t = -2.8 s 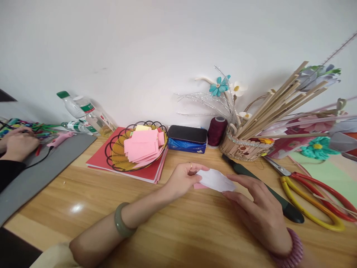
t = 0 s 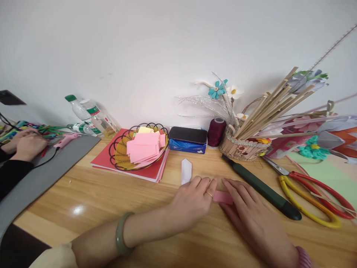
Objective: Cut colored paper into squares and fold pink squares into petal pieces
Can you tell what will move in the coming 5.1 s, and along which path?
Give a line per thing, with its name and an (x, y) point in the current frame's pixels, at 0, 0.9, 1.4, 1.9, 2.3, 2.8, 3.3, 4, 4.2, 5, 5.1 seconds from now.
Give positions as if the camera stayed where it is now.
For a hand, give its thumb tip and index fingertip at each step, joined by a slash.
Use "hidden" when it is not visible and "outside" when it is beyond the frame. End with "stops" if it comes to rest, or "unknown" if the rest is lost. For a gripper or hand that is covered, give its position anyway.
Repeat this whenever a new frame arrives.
creased pink paper piece: (220, 197) (213, 205) (211, 199) (219, 200) (217, 202) (215, 202) (215, 202) (212, 198) stops
left hand: (209, 196)/(215, 182) (211, 199)/(210, 201) (208, 191)/(206, 193) (200, 210)/(203, 206) (194, 219)/(201, 213) (192, 221)/(199, 216) (189, 220)/(195, 220) (192, 229)/(202, 213) (194, 226)/(202, 211) stops
right hand: (224, 204)/(221, 185) (238, 231)/(216, 210) (227, 220)/(213, 214) (219, 219)/(214, 220) (215, 220)/(214, 224) (212, 215)/(210, 220) (211, 212)/(207, 216) (211, 208)/(210, 216) (210, 208)/(211, 216) (210, 205)/(212, 214) (210, 206)/(213, 214)

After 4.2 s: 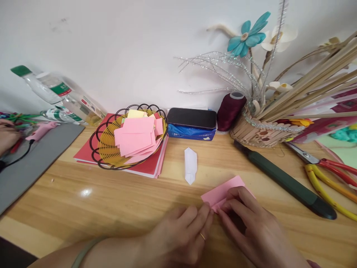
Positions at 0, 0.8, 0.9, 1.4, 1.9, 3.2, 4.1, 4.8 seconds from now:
creased pink paper piece: (224, 194) (225, 195) (225, 196) (230, 199) (238, 202) (224, 214) (230, 227) (230, 228)
left hand: (204, 232)/(213, 212) (204, 228)/(213, 209) (203, 227)/(212, 208) (201, 224)/(213, 207) (201, 224)/(212, 210) (212, 203)/(211, 194) (215, 199)/(211, 193) (215, 198)/(209, 194)
right hand: (223, 209)/(224, 218) (224, 206)/(226, 217) (223, 207)/(227, 216) (248, 240)/(220, 218) (265, 253)/(227, 221) (238, 257)/(215, 236) (228, 202)/(224, 186) (235, 208)/(222, 198)

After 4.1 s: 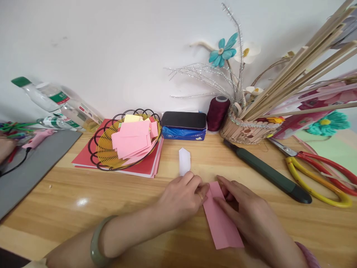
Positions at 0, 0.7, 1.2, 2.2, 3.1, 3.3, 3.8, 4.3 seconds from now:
creased pink paper piece: (221, 217) (221, 218) (221, 217) (219, 218) (219, 220) (220, 208) (222, 179) (221, 181)
left hand: (207, 193)/(204, 188) (208, 191)/(202, 189) (209, 192)/(203, 188) (209, 193)/(207, 184) (206, 194)/(213, 190) (206, 193)/(209, 181) (206, 187)/(205, 186) (208, 200)/(207, 198)
right hand: (219, 194)/(216, 181) (224, 198)/(213, 191) (228, 204)/(214, 194) (227, 207)/(213, 195) (223, 206)/(212, 198) (224, 204)/(211, 188) (225, 201)/(218, 191) (223, 202)/(217, 204)

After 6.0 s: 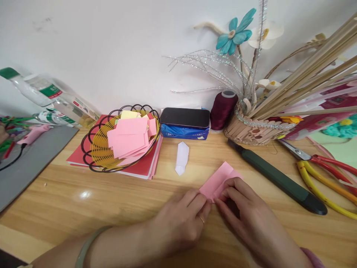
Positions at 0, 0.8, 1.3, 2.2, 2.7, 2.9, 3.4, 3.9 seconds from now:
creased pink paper piece: (220, 183) (219, 183) (220, 183) (219, 183) (224, 194) (212, 218) (221, 225) (221, 228)
left hand: (206, 210)/(209, 205) (204, 213)/(211, 204) (203, 216)/(211, 203) (202, 217)/(210, 203) (200, 198)/(200, 195) (203, 200)/(201, 195) (202, 208)/(206, 198) (201, 209)/(207, 197)
right hand: (220, 198)/(223, 208) (220, 197)/(222, 207) (221, 197)/(227, 202) (219, 196)/(227, 202) (226, 231)/(211, 215) (219, 247)/(200, 230) (224, 202)/(218, 192) (222, 201)/(211, 195)

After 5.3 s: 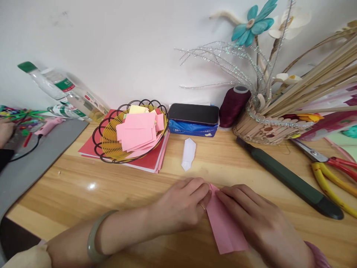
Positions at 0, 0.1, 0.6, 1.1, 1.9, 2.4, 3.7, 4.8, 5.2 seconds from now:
creased pink paper piece: (224, 222) (224, 222) (225, 221) (226, 223) (225, 222) (224, 222) (225, 188) (231, 180) (230, 180)
left hand: (207, 200)/(209, 195) (207, 201)/(209, 195) (208, 202)/(209, 195) (209, 201)/(215, 191) (205, 204)/(213, 194) (206, 206)/(211, 197) (199, 185)/(211, 175) (236, 193)/(239, 195) (231, 190)/(233, 196)
right hand: (230, 210)/(214, 196) (231, 210)/(214, 196) (231, 210)/(214, 197) (229, 204)/(216, 201) (232, 206)/(218, 197) (251, 222)/(227, 201) (237, 214)/(229, 194) (258, 213)/(243, 202) (266, 228)/(242, 209)

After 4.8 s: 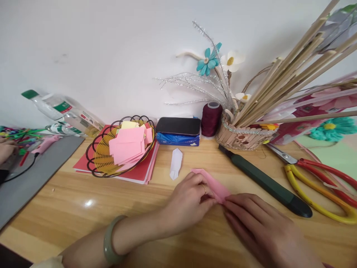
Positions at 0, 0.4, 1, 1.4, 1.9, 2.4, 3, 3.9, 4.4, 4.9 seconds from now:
creased pink paper piece: (213, 185) (213, 185) (214, 186) (215, 186) (215, 187) (216, 186) (213, 186) (221, 188) (219, 190) (213, 187)
left hand: (217, 198)/(220, 200) (214, 196)/(214, 202) (212, 196)/(214, 201) (211, 195)/(212, 201) (209, 197)/(212, 198) (208, 197)/(212, 200) (213, 201)/(215, 203) (202, 199)/(206, 191) (205, 194)/(212, 192) (199, 194)/(203, 195)
right hand: (234, 216)/(223, 207) (244, 230)/(224, 214) (241, 224)/(223, 209) (243, 226)/(223, 210) (247, 226)/(224, 210) (246, 228)/(222, 208) (254, 226)/(226, 207) (237, 230)/(214, 215) (225, 209)/(217, 200) (218, 208)/(211, 207)

